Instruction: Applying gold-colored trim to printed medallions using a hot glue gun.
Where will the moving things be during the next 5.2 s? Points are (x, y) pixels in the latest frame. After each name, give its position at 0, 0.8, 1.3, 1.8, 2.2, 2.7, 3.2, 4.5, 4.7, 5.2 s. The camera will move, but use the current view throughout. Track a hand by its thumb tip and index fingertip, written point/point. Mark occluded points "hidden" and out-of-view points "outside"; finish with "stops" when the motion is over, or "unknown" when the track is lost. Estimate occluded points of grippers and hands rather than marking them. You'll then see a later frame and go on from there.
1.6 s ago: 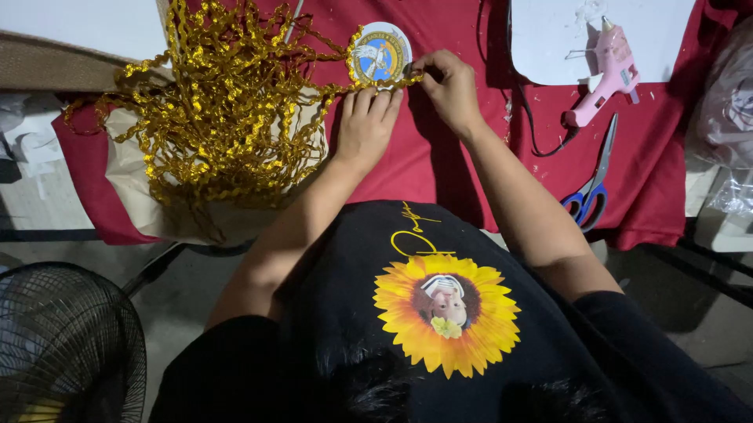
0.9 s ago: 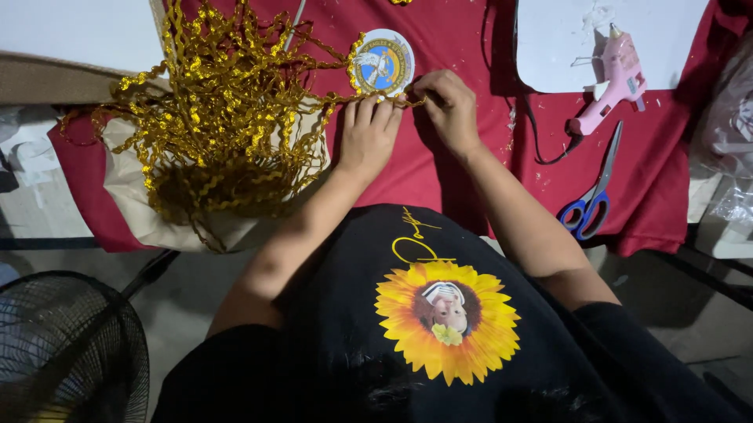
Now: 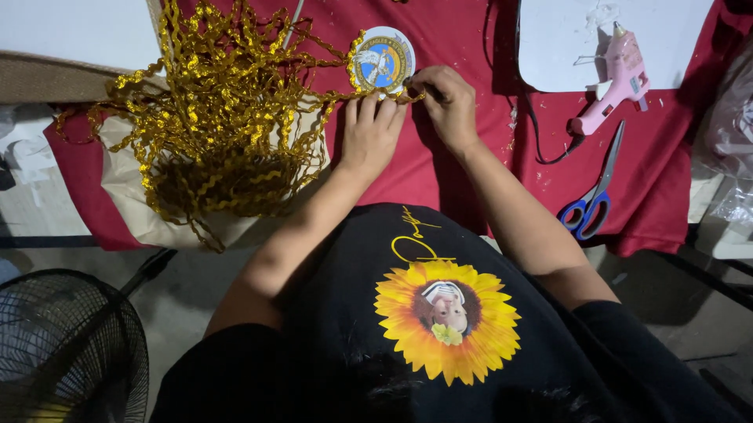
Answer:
left hand: (398, 119)/(402, 97) (397, 122)/(401, 98) (399, 117)/(402, 88) (400, 118)/(403, 93) (401, 119)/(404, 93) (400, 115)/(406, 82) (400, 110)/(405, 76) (390, 64)/(383, 47) (399, 50)/(389, 6) (397, 48)/(386, 36)
right hand: (421, 86)/(417, 81) (422, 88)/(421, 80) (421, 88)/(419, 80) (424, 83)/(418, 73) (425, 83)/(417, 70) (421, 77)/(416, 65) (420, 61)/(423, 50) (441, 63)/(445, 56) (430, 95)/(428, 96) (408, 98)/(421, 79)

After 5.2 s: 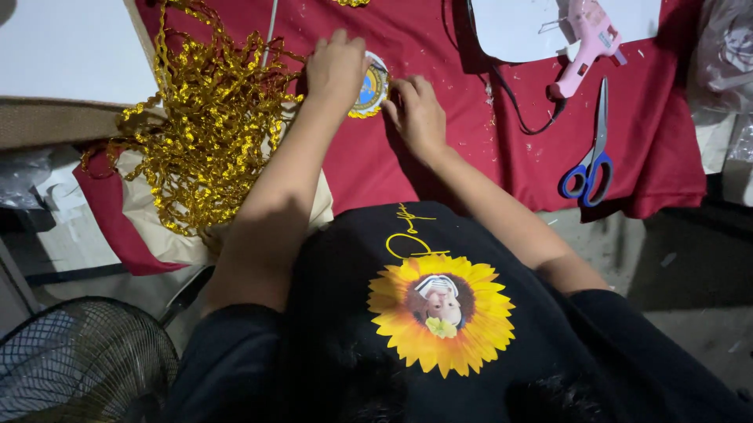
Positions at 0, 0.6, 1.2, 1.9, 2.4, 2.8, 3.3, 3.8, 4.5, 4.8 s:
round printed eagle medallion: (362, 85) (365, 114) stops
left hand: (369, 59)/(357, 50) (361, 95)/(349, 76) (363, 76)/(358, 80) (361, 78)/(355, 73) (361, 82)/(354, 77) (361, 82)/(353, 72) (363, 83)/(353, 72) (364, 82)/(354, 75) (367, 85)/(349, 66) (367, 84)/(351, 69)
right hand: (385, 103)/(394, 84) (390, 101)/(389, 86) (393, 107)/(381, 84) (392, 105)/(378, 82) (394, 109)/(375, 85) (402, 93)/(395, 78) (396, 112)/(392, 102) (394, 120)/(389, 110) (391, 110)/(387, 95) (392, 122)/(384, 108)

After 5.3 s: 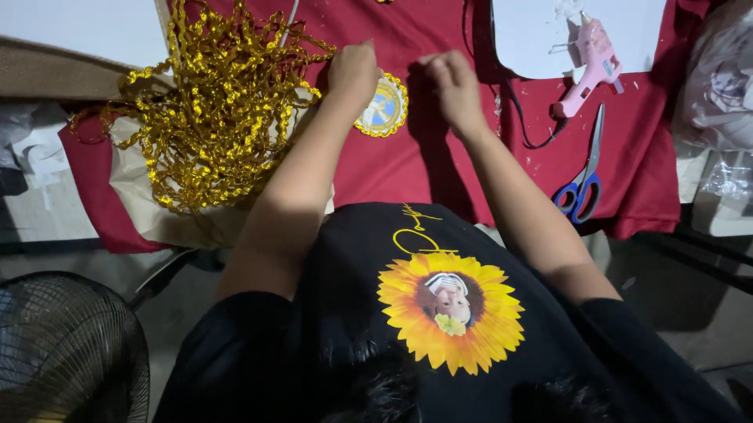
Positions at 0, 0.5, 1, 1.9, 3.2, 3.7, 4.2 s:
round printed eagle medallion: (379, 105) (379, 107) (388, 108) (382, 98) (424, 143) (429, 116) (430, 48)
left hand: (380, 70)/(369, 54) (374, 77)/(374, 74) (393, 80)/(391, 68) (394, 141)/(383, 113) (424, 183)/(428, 161) (411, 174)/(409, 125) (442, 125)/(450, 95)
right hand: (433, 65)/(426, 66) (453, 80)/(446, 92) (409, 85)/(409, 84) (435, 66)/(420, 70) (517, 109)/(515, 104) (494, 115)/(489, 129) (547, 98)/(543, 103)

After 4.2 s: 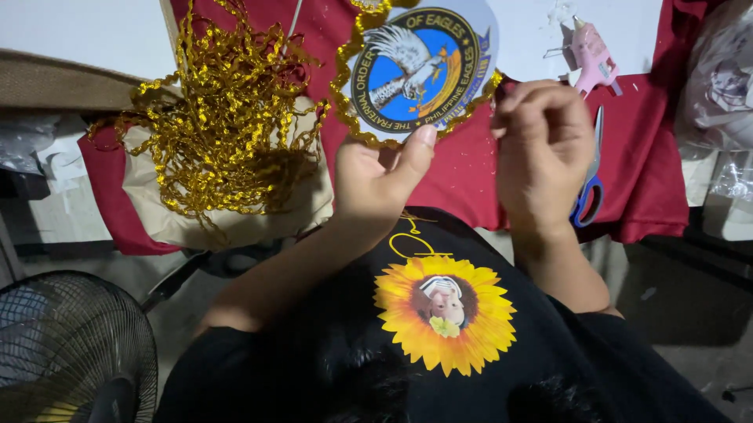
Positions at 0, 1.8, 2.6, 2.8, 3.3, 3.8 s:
round printed eagle medallion: (415, 65) (336, 51) (391, 65) (390, 64) (396, 67) (405, 78)
left hand: (429, 135)/(436, 107) (355, 104)/(360, 89) (400, 120)/(409, 115) (398, 119)/(408, 114) (401, 120)/(411, 113) (407, 127)/(415, 121)
right hand: (529, 108)/(526, 113) (665, 89)/(681, 71) (450, 107)/(451, 109) (490, 90)/(490, 100) (518, 114)/(513, 111) (448, 122)/(448, 124)

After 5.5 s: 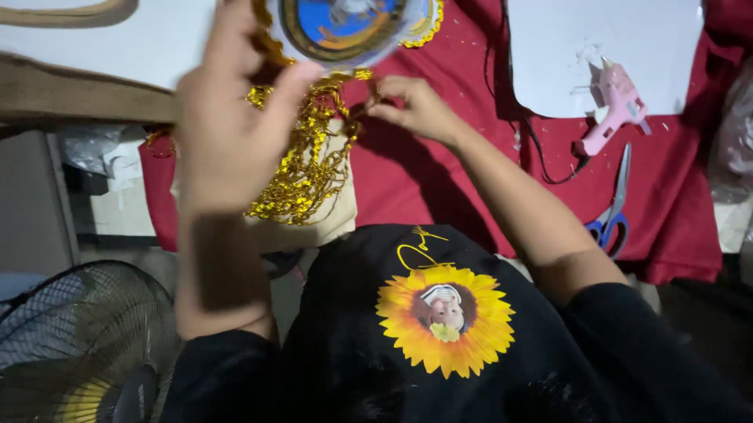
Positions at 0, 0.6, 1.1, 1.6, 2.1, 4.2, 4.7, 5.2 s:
round printed eagle medallion: (347, 9) (321, 34) (310, 45) (399, 61) (467, 40) hidden (422, 78) (399, 90)
bundle of gold wavy trim: (288, 153) (288, 153) (288, 153) (288, 153) (288, 153) (239, 121) (230, 117) (230, 117)
left hand: (318, 70)/(283, 15) outside (311, 90)/(290, 72) (409, 98)/(401, 88) (430, 103)/(404, 76) (261, 118)/(257, 114) (405, 100)/(391, 77) (383, 99)/(371, 72)

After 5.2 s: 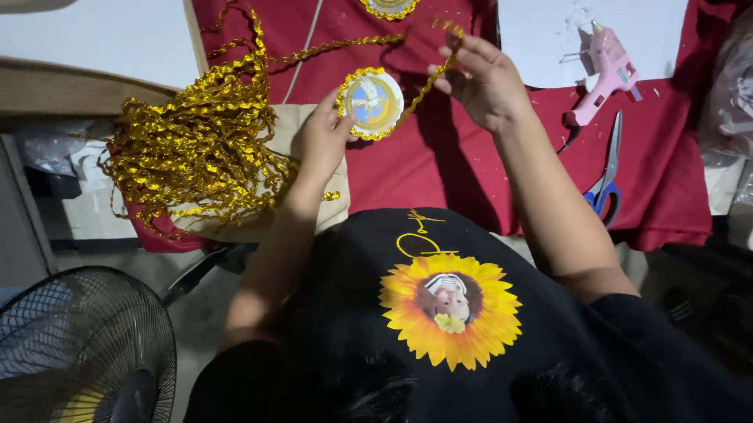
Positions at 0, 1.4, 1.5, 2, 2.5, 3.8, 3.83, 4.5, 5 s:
round printed eagle medallion: (371, 103) (387, 95) (386, 93) (387, 93) (387, 95) (378, 87) stops
left hand: (354, 114)/(340, 85) (376, 138)/(382, 126) (375, 138)/(381, 125) (375, 143)/(388, 126) (376, 145)/(388, 128) (367, 112)/(367, 111) (366, 111)/(369, 111) (367, 120)/(364, 110) (373, 127)/(363, 120)
right hand: (463, 49)/(456, 40) (451, 68)/(450, 77) (456, 68)/(455, 75) (469, 60)/(463, 65) (453, 71)/(470, 46) (392, 133)/(388, 109) (388, 135)/(385, 109) (380, 128)/(376, 111) (358, 110)/(357, 99)

